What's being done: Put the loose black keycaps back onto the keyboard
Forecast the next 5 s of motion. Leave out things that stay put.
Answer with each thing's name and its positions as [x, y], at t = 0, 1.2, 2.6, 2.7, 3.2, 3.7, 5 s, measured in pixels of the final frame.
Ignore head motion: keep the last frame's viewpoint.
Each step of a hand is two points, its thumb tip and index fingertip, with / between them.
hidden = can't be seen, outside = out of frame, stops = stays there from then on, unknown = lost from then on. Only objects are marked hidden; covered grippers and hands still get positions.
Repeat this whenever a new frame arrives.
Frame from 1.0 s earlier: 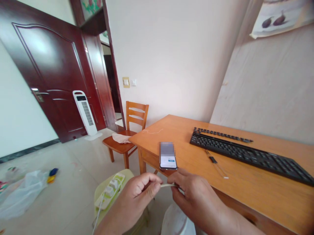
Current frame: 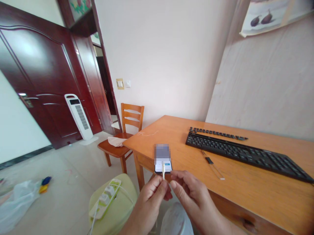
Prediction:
black smartphone: [163, 159] [161, 166] [153, 153] [153, 153] [156, 153] [159, 152] [154, 150]
white charging cable: [163, 175] [170, 183] [163, 184] [163, 184] [167, 182] [173, 180] [172, 178]
left hand: [167, 183]/[171, 192] [154, 165]/[169, 173] [142, 152]/[162, 151] [143, 153]/[162, 151] [146, 151]/[164, 149] [150, 150]/[166, 149] [144, 150]/[161, 146]
right hand: [175, 187]/[170, 183] [171, 179]/[164, 188] [166, 185]/[163, 204] [166, 184]/[163, 203] [172, 180]/[164, 196] [177, 178]/[167, 193] [178, 177]/[169, 189]

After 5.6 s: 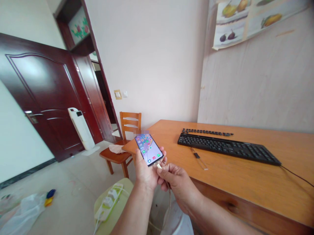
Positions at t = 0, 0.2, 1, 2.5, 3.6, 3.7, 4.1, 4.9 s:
black smartphone: [149, 149] [149, 150] [150, 149] [157, 160] [159, 165] [160, 166] stops
white charging cable: [160, 168] [160, 168] [161, 170] [161, 193] [161, 198] stops
left hand: [139, 149]/[155, 146] [140, 149]/[155, 147] [140, 149]/[158, 147] [146, 157]/[160, 154] [153, 163]/[167, 160] [153, 163]/[168, 160] [154, 164]/[171, 162] [153, 164]/[170, 162]
right hand: [160, 168]/[161, 177] [160, 168]/[162, 178] [161, 168]/[162, 178] [165, 163]/[163, 166] [172, 163]/[169, 170] stops

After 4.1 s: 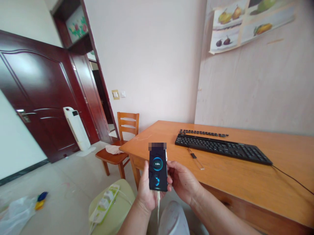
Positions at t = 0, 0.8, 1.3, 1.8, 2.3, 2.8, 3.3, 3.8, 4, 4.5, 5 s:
right hand: [170, 163]/[168, 170] [170, 163]/[168, 169] [167, 169]/[167, 172] [172, 164]/[169, 170] [172, 164]/[170, 170] [169, 169]/[167, 171] [173, 158]/[169, 165] [171, 162]/[168, 170] [170, 163]/[169, 171] [165, 170]/[164, 167] [165, 168]/[165, 167]

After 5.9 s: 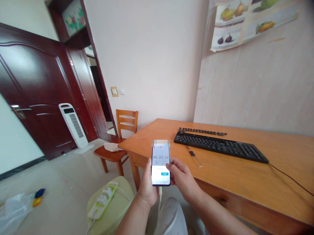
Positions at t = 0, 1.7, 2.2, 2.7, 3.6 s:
black smartphone: [161, 163] [164, 167] [168, 169] [161, 166] [159, 166]
left hand: [153, 160]/[164, 157] [156, 163]/[167, 161] [160, 166]/[171, 166] [154, 162]/[166, 162] [151, 162]/[166, 162]
right hand: [167, 165]/[164, 164] [171, 155]/[173, 143] unknown

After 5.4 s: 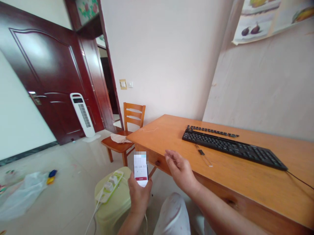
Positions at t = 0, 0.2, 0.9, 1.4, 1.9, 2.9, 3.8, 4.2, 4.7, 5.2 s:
black smartphone: [141, 168] [135, 176] [123, 196] [125, 188] [128, 182] [130, 181] stops
white charging cable: [146, 221] [142, 225] [134, 196] [133, 192] [129, 185] [130, 184] [130, 184] [130, 184] [130, 184] hidden
left hand: [148, 179]/[139, 173] [143, 185]/[133, 180] [130, 208]/[117, 207] [131, 200]/[122, 198] [133, 194]/[125, 192] [135, 192]/[126, 191] [134, 192]/[126, 191] [134, 193]/[127, 192] [135, 191]/[123, 188] [135, 178]/[126, 174]

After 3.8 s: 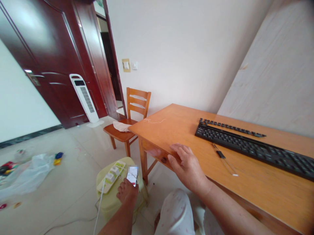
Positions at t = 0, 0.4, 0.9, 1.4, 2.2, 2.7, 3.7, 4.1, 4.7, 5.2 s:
wire keycap puller with black handle: [220, 155] [220, 155] [220, 155] [220, 155] [220, 155] [220, 155] [271, 129] [270, 118] [268, 120] [295, 121]
left hand: [136, 184]/[128, 182] [136, 184]/[129, 183] [137, 183]/[124, 179] [137, 172]/[128, 168] [207, 134]/[199, 126] [205, 138]/[200, 136] [245, 128]/[238, 134] [268, 118]/[258, 122] [249, 119]/[245, 123] [267, 147]/[253, 137]
right hand: [172, 157]/[169, 148] [172, 157]/[170, 148] [172, 157]/[170, 149] [185, 168]/[180, 156] [283, 188]/[269, 176] [229, 159]/[231, 157] [281, 124]/[269, 130] [273, 112]/[270, 119] [268, 117]/[266, 123] [280, 118]/[280, 124]

